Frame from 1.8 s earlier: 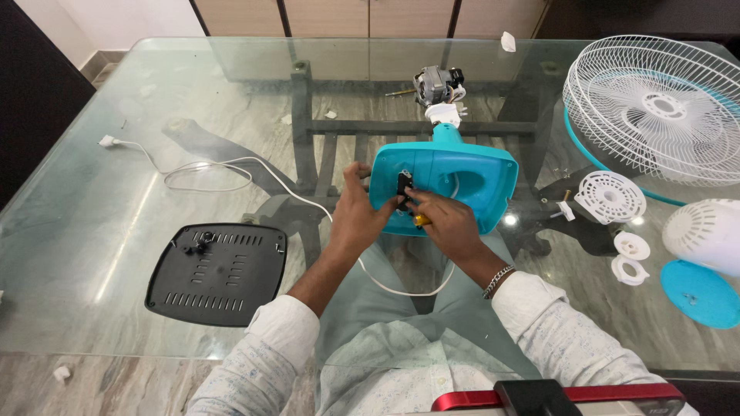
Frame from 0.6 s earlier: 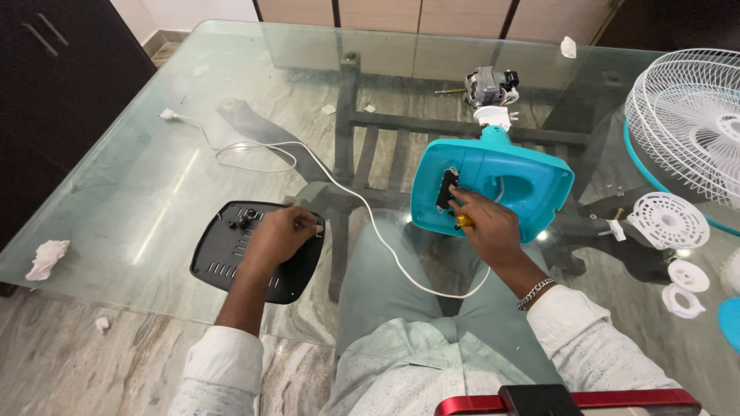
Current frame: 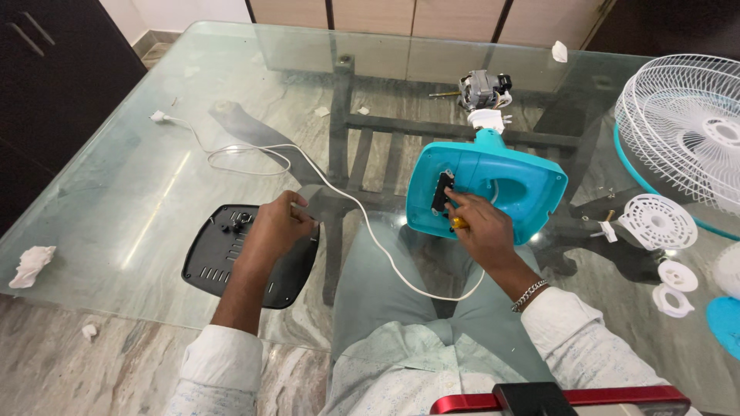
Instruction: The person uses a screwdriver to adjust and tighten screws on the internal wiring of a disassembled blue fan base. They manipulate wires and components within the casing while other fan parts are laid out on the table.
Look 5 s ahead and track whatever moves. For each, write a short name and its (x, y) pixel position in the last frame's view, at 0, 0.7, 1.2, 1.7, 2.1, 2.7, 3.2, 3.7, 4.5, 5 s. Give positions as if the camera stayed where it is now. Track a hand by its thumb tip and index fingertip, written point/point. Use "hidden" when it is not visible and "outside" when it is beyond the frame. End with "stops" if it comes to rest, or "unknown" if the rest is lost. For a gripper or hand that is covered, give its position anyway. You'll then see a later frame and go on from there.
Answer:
blue fan base: (487, 192) (484, 192) (486, 190) (507, 195) (504, 194) (504, 194) (501, 196) (502, 195) (495, 193) (490, 194)
yellow-handled screwdriver: (458, 222) (461, 202) (469, 191) (492, 200) (501, 190) (492, 196) (489, 197) (493, 193) (489, 185) (474, 190)
small metal screw: (347, 214) (440, 170) (437, 173) (466, 177) (465, 175) (458, 174) (453, 179) hidden hidden hidden
left hand: (312, 223)/(304, 206) (433, 180)/(431, 173) (431, 174)/(423, 173) (456, 184)/(451, 188) (458, 179)/(453, 178) (446, 177)/(443, 177) (444, 183)/(443, 185) (448, 182)/(445, 183) (435, 180)/(434, 182) (433, 184)/(430, 187)
right hand: (446, 210)/(456, 215) (443, 192)/(458, 199) (446, 187)/(457, 185) (468, 191)/(482, 192) (472, 181)/(486, 187) (462, 189)/(477, 177) (466, 190)/(479, 198) (468, 188)/(482, 197) (459, 186)/(479, 192) (450, 197)/(463, 189)

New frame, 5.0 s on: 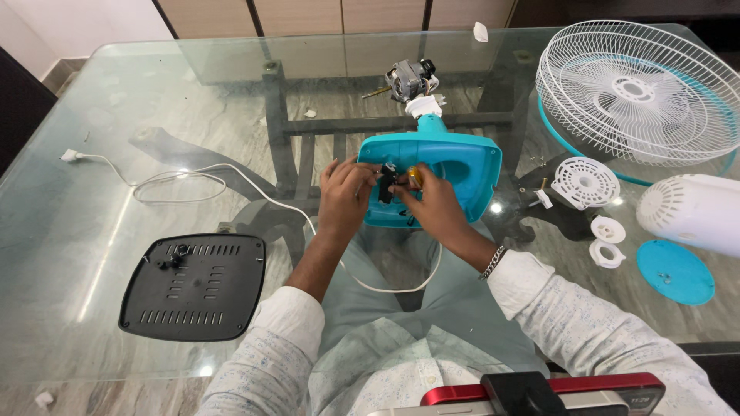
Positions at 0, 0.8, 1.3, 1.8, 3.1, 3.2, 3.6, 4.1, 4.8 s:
left hand: (374, 179)/(371, 182) (373, 180)/(371, 190) (373, 179)/(373, 189) (373, 178)/(372, 184) (390, 167)/(375, 164) (392, 168)/(375, 162) (395, 168)/(381, 161) (395, 167)/(384, 157) (394, 168)/(396, 160)
right hand: (392, 189)/(404, 179) (397, 186)/(406, 179) (400, 185)/(410, 180) (402, 184)/(408, 180) (402, 185)/(412, 180) (403, 186)/(414, 182) (403, 185)/(416, 184) (404, 185)/(420, 185) (405, 185)/(410, 175)

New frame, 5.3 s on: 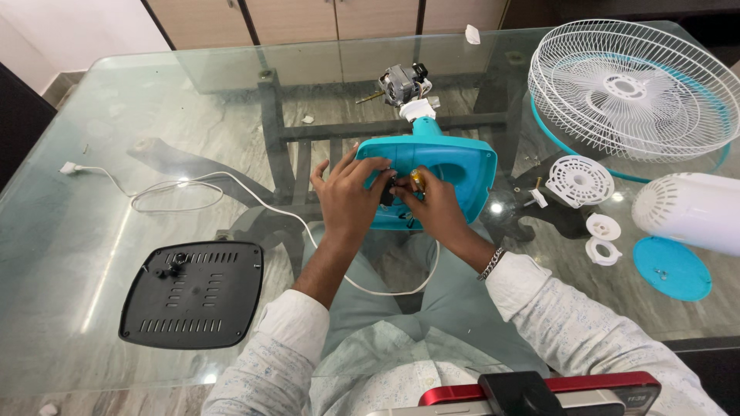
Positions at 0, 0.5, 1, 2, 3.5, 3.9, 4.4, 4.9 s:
yellow-handled screwdriver: (416, 180) (416, 180) (416, 180) (415, 181) (419, 183) (432, 188) (427, 202) (431, 196)
left hand: (389, 172)/(384, 168) (386, 174)/(387, 165) (388, 173)/(378, 160) (391, 174)/(376, 161) (393, 186)/(368, 156) (405, 188)/(376, 158) stops
right hand: (395, 190)/(406, 185) (397, 191)/(404, 182) (396, 191)/(404, 183) (395, 189)/(401, 181) (395, 193)/(407, 185) (419, 197)/(427, 180) (414, 203)/(431, 200) (417, 207)/(425, 191)

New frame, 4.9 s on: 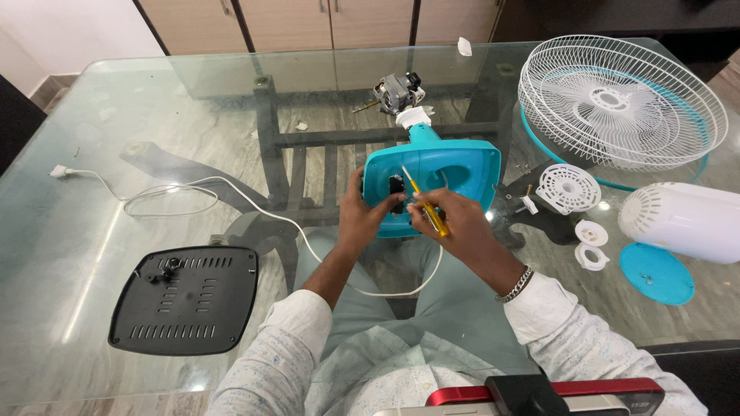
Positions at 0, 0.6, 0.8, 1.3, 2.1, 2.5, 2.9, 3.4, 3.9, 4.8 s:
yellow-handled screwdriver: (425, 205) (420, 213) (420, 213) (419, 210) (419, 211) (419, 211) (418, 210) (423, 208) (423, 209) (408, 205)
right hand: (411, 215)/(420, 200) (406, 212)/(422, 209) (404, 211)/(420, 210) (405, 207)/(420, 206) (410, 213)/(429, 210) (407, 216)/(418, 206) (407, 210)/(424, 206) (411, 212)/(413, 197) (403, 207)/(418, 198) (405, 215)/(401, 189)

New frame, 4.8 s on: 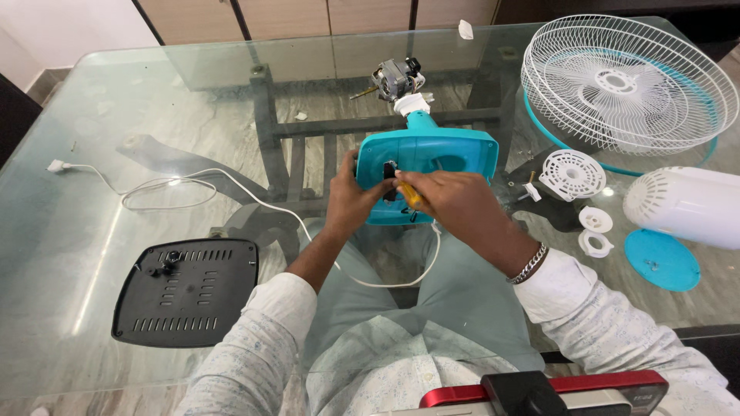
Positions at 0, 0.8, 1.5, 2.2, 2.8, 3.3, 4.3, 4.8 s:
blue fan base: (425, 176) (425, 175) (430, 176) (441, 175) (443, 167) stops
yellow-handled screwdriver: (408, 192) (409, 193) (414, 193) (438, 194) (430, 172) (431, 179) (429, 174) (426, 175)
left hand: (396, 181)/(367, 153) (393, 182)/(367, 154) (402, 183)/(375, 161) (416, 183)/(383, 164) (420, 175)/(384, 159) (417, 179)/(381, 167) stops
right hand: (405, 203)/(401, 176) (400, 201)/(400, 180) (403, 194)/(414, 183) (432, 207)/(423, 180) (434, 185)/(441, 165) (436, 193)/(447, 177) (434, 190)/(442, 174) (430, 183)/(442, 182)

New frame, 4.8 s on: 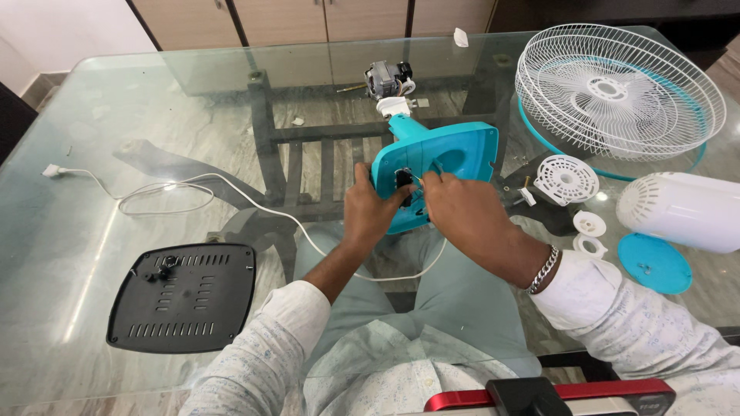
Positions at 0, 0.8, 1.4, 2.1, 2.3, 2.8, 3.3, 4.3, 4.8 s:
blue fan base: (434, 174) (434, 175) (434, 176) (435, 175) (435, 175) (431, 171) (430, 172) (421, 163) (419, 162)
yellow-handled screwdriver: (421, 181) (421, 182) (421, 178) (417, 179) (418, 178) (423, 178) (415, 176) (423, 168) (415, 167)
right hand: (425, 189)/(437, 188) (425, 193)/(440, 199) (433, 192)/(435, 185) (421, 195)/(433, 182) (425, 196)/(433, 186) (425, 180)/(421, 172) (428, 191)/(425, 179) (428, 171)/(415, 173) (427, 176)/(423, 168)

